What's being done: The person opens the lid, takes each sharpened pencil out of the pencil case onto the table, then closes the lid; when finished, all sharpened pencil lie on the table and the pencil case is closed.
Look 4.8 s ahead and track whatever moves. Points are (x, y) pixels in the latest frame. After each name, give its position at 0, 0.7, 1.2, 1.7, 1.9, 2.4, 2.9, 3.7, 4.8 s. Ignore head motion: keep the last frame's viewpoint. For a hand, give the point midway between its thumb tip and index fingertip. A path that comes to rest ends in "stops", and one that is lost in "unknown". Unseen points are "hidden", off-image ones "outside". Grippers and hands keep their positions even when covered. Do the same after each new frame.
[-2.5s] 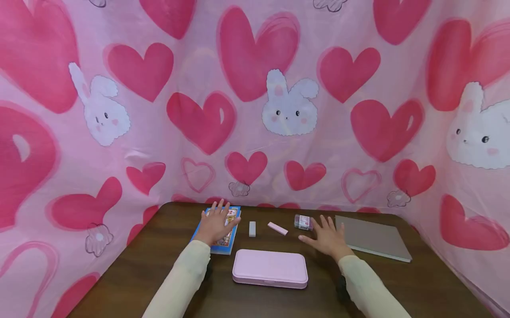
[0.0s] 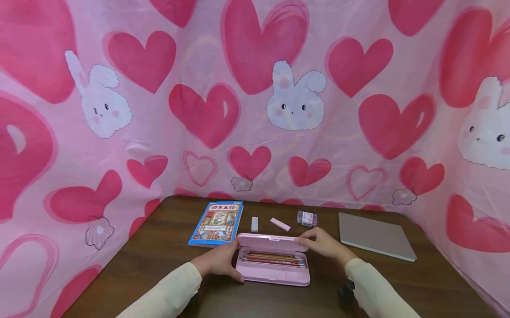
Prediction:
pink pencil case: (273, 260) (273, 252) (274, 252) stops
red pencil: (273, 261) (273, 261) (273, 261) (273, 261) (272, 261) (273, 260) (280, 256) (329, 250) (342, 261)
right hand: (297, 246) (293, 224) (300, 234) (302, 270) (301, 271) (303, 268) (312, 257) (361, 256) (372, 267)

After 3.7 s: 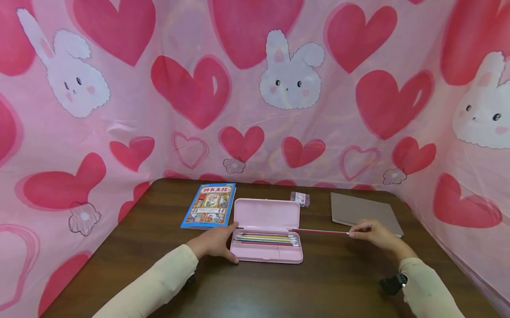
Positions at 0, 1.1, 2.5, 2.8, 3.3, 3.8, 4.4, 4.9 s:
red pencil: (322, 231) (335, 241) stops
dark pink pencil: hidden hidden hidden hidden (267, 233) (277, 233) (306, 237) (327, 241)
right hand: (353, 237) (363, 247) (290, 244) (291, 246) (292, 241) (306, 236) (332, 240) (355, 246)

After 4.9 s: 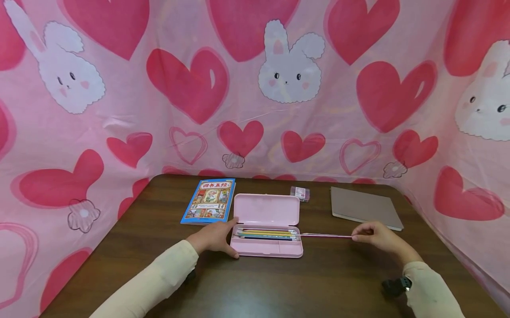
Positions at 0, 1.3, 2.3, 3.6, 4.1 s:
right hand: (356, 241) (357, 245) (316, 232) (294, 239) (300, 232)

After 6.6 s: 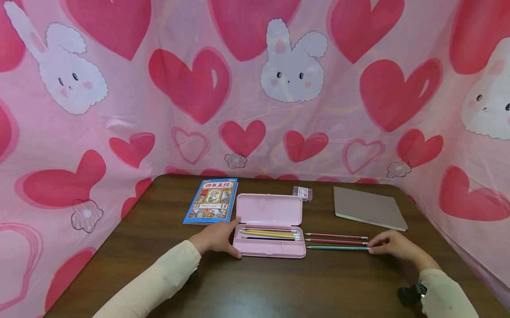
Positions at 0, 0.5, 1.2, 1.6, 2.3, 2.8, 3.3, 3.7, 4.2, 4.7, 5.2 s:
yellow-green pencil: (270, 234) (270, 234) (270, 234) (270, 234) (270, 234) (271, 234) (273, 231) (288, 228) (313, 234) (333, 244) (340, 253)
right hand: (371, 253) (368, 248) (342, 240) (322, 238) (296, 240) (297, 240) (300, 234) (314, 233) (340, 238) (364, 249) (371, 257)

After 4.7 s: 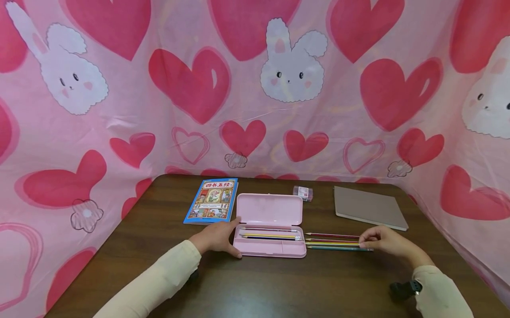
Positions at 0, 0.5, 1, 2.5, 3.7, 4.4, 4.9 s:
yellow-green pencil: (333, 244) (340, 252) stops
right hand: (364, 248) (372, 256) (371, 261) (311, 237) (296, 241) (298, 242) (305, 234)

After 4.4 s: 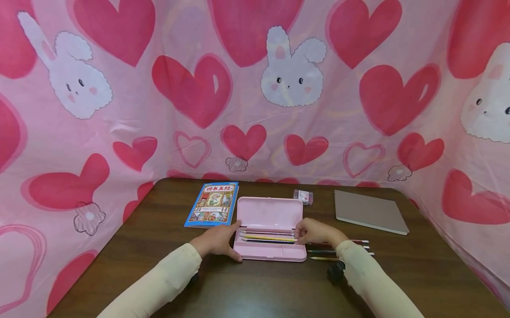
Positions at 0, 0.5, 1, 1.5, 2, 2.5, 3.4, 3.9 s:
bright yellow pencil: (271, 238) (279, 235) (292, 235) (313, 240) (337, 254) (346, 269) (350, 281) (350, 281)
right hand: (298, 245) (305, 237) (319, 238) (345, 243) (368, 257) (383, 273) (374, 266) (347, 250)

